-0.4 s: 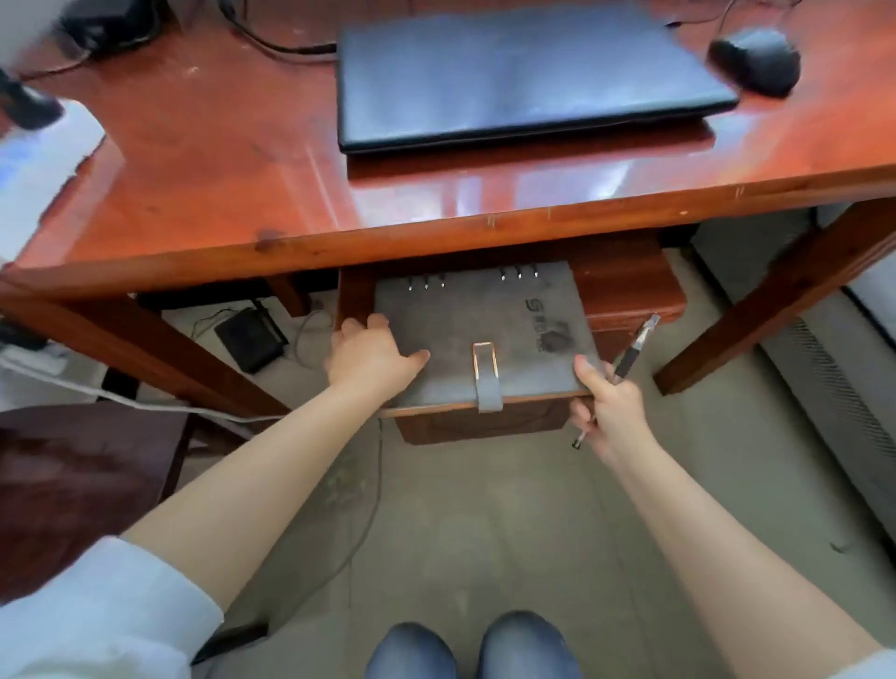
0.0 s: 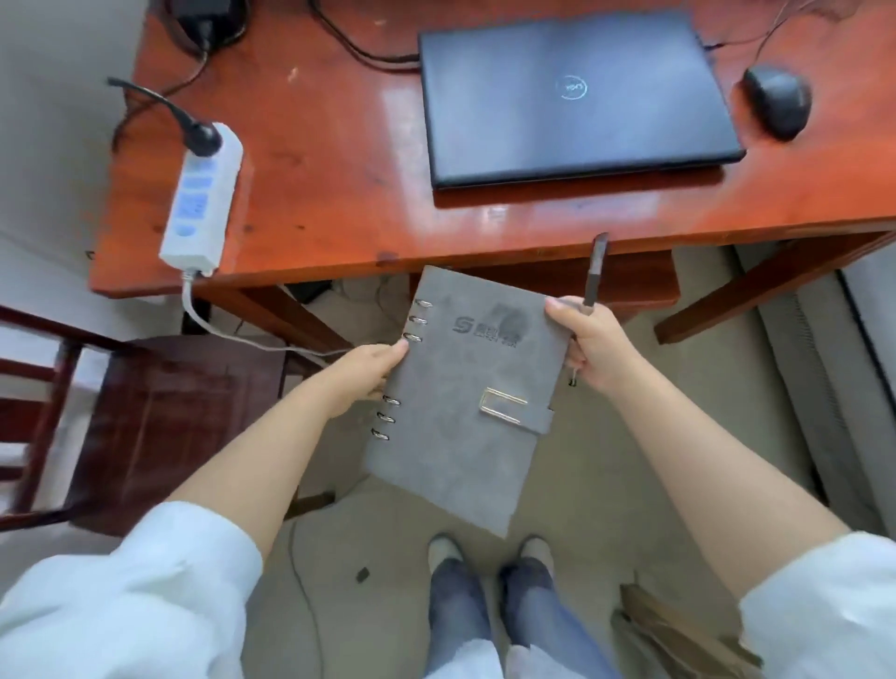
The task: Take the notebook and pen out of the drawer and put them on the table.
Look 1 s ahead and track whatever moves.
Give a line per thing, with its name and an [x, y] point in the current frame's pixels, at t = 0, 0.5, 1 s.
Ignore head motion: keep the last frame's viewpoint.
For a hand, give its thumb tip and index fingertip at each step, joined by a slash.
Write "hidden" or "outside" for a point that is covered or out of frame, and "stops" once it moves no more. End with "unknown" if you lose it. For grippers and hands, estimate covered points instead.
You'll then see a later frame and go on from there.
gray ring-bound notebook: [466, 395] [349, 214] [318, 174]
black and silver pen: [587, 308] [418, 145] [376, 109]
left hand: [410, 340]/[421, 365] [282, 177]/[286, 215] [275, 163]/[245, 171]
right hand: [543, 300]/[549, 313] [402, 175]/[417, 181] [380, 121]/[392, 132]

